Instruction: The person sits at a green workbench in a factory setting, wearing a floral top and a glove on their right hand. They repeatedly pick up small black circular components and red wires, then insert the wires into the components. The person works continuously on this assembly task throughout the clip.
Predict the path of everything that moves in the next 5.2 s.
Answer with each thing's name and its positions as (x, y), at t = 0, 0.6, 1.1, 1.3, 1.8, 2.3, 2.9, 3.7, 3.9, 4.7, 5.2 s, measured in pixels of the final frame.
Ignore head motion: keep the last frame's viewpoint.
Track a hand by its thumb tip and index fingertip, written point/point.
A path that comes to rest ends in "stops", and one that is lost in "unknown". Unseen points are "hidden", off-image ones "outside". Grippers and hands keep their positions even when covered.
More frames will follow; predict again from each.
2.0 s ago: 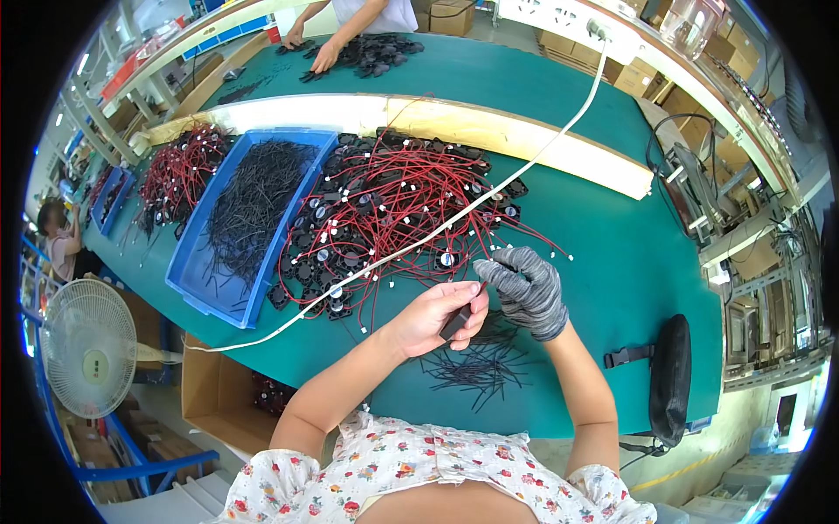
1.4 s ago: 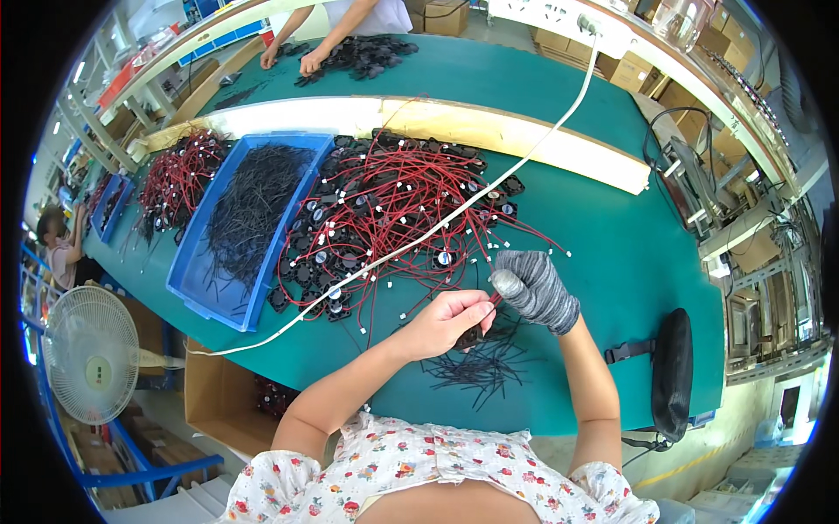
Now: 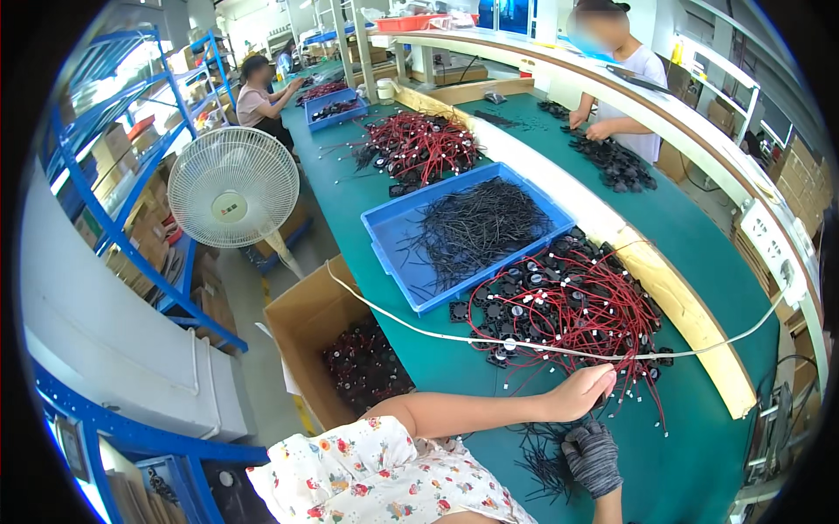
black round component with red wire: hidden hidden hidden hidden (577, 436) (578, 434) (573, 432) (584, 421) (585, 420) (585, 413) (590, 402)
left hand: (612, 374)/(605, 390) (612, 404)/(606, 400) (606, 413)/(602, 410) (609, 406)/(602, 402) (614, 415)/(594, 430) (610, 416)/(597, 430) (612, 416)/(594, 436) (611, 406)/(600, 422) (611, 408)/(601, 420) (605, 413)/(610, 409) (607, 406)/(615, 400)
right hand: (564, 449)/(571, 439) (600, 426)/(605, 428) (611, 419)/(614, 419) (616, 418)/(619, 418) (619, 422)/(609, 418) (618, 420)/(611, 417) (615, 424)/(606, 428) (622, 414)/(618, 412) (616, 418)/(610, 419) (611, 424)/(616, 419) (631, 415)/(601, 424)

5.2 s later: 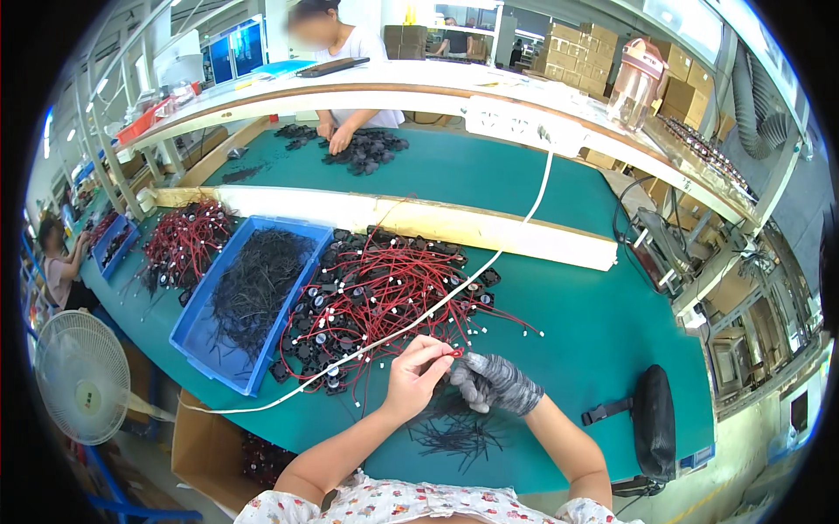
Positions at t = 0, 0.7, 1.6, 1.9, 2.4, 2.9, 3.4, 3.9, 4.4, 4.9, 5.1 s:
black round component with red wire: (430, 369) hidden hidden (442, 387) (434, 388) (441, 386) (427, 408) (437, 396) (261, 447) hidden hidden
thin black twist tie: hidden hidden hidden hidden (453, 362) (458, 360) (465, 374) (459, 363) hidden hidden hidden
left hand: (448, 361)/(452, 351) (459, 384)/(466, 381) (458, 380)/(462, 375) (456, 369)/(455, 370) (449, 360)/(452, 363) (455, 362)/(454, 363) (458, 376)/(459, 380) (458, 374)/(469, 383) (282, 452)/(275, 443) (497, 411)/(499, 380) (496, 410)/(504, 399)
right hand: (475, 353)/(457, 378) (473, 377)/(467, 396) (469, 372)/(464, 386) (463, 367)/(464, 380) (458, 369)/(462, 366) (463, 365)/(465, 369) (470, 383)/(461, 366) (479, 369)/(474, 364) (518, 327)/(454, 334) (552, 307)/(514, 292) (559, 324)/(527, 307)

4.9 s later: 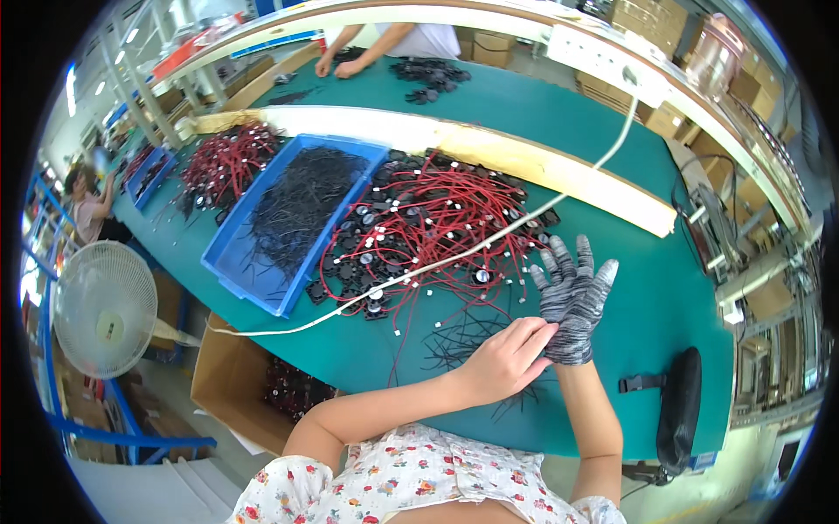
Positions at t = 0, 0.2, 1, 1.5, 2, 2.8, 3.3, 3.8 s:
black round component with red wire: hidden hidden hidden hidden hidden (504, 293) (485, 286) (486, 298)
black round component with silver center and red wire: hidden hidden hidden hidden hidden hidden (551, 267) (472, 344)
left hand: (544, 361)/(554, 327) (543, 360)/(553, 349) (539, 385)/(551, 376) (509, 288)/(526, 272) (547, 244)/(561, 229) (509, 302)/(515, 286) (485, 286)/(492, 272) (490, 300)/(497, 285)
right hand: (616, 260)/(577, 238) (619, 279)/(586, 256) (525, 233)/(548, 219) (542, 224)/(546, 227) (566, 251)/(565, 245) (553, 252)/(553, 247) (562, 282)/(556, 280) (562, 257)/(560, 249)

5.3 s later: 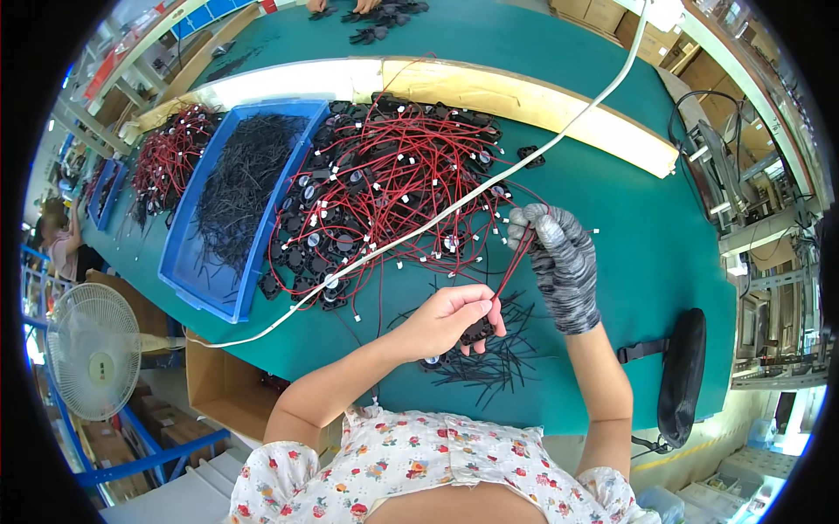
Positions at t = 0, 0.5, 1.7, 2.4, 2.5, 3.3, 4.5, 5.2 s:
black round component with red wire: (476, 330) (480, 338) (462, 314) (469, 327) (470, 328) (470, 340) (460, 300) (462, 319)
left hand: (488, 302)/(494, 322) (494, 309)/(496, 330) (472, 288)/(486, 297) (486, 309)/(488, 324) (487, 310)/(488, 324) (490, 317)/(489, 335) (468, 266)/(470, 289) (480, 284)/(478, 310)
right hand: (548, 219)/(531, 208) (533, 227)/(546, 203) (492, 294)/(469, 267) (499, 266)/(506, 272) (497, 270)/(509, 277) (497, 275)/(492, 279) (488, 326)/(487, 313) (495, 275)/(474, 274)

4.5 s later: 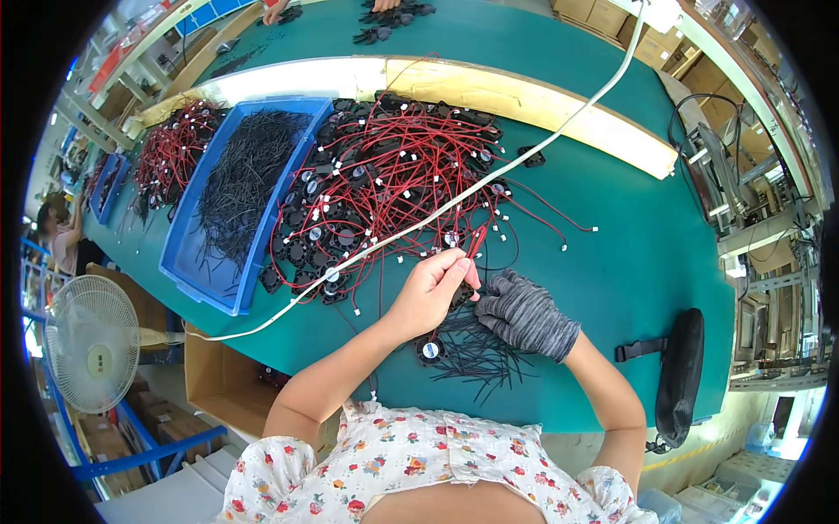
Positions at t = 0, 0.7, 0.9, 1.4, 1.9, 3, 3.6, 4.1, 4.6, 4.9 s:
black round component with red wire: (459, 295) (461, 313) (460, 313) (462, 315) (462, 311) (453, 306) (450, 293) (437, 286) (448, 291) (449, 313)
left hand: (468, 261)/(469, 284) (479, 279)/(477, 305) (477, 275)/(477, 303) (480, 279)/(479, 306) (477, 278)/(477, 302) (468, 268)/(472, 291) (474, 276)/(479, 280) (461, 265)/(468, 253) (477, 279)/(482, 272) (476, 278)/(474, 286)
right hand: (486, 322)/(486, 309) (494, 270)/(473, 269) (496, 273)/(474, 270) (493, 268)/(477, 269) (502, 264)/(480, 278) (484, 270)/(482, 276) (485, 284)/(485, 285) (500, 261)/(493, 261) (487, 281)/(479, 290) (490, 300)/(491, 292)

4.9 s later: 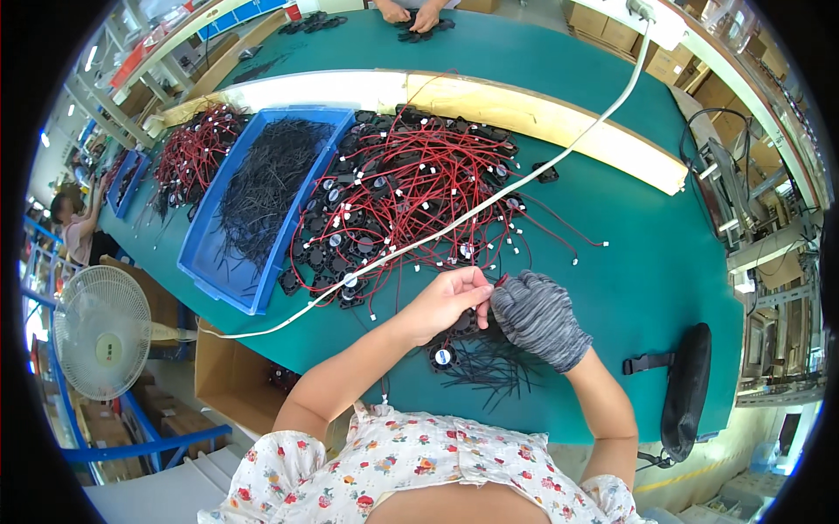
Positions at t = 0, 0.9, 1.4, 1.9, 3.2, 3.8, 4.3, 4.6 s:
black round component with red wire: hidden hidden hidden hidden hidden (491, 289) (511, 311) (500, 316)
left hand: (490, 288)/(488, 296) (489, 289)/(489, 295) (488, 281)/(488, 284) (494, 299)/(494, 308) (431, 349)/(434, 331) (511, 296)/(504, 257) (502, 313)/(514, 304) (501, 312)/(514, 312)
right hand: (503, 310)/(503, 303) (500, 307)/(500, 298) (501, 286)/(500, 294) (513, 299)/(506, 275) (554, 211)/(550, 220) (495, 259)/(477, 243) (552, 182)/(534, 192) (564, 160)/(551, 164)

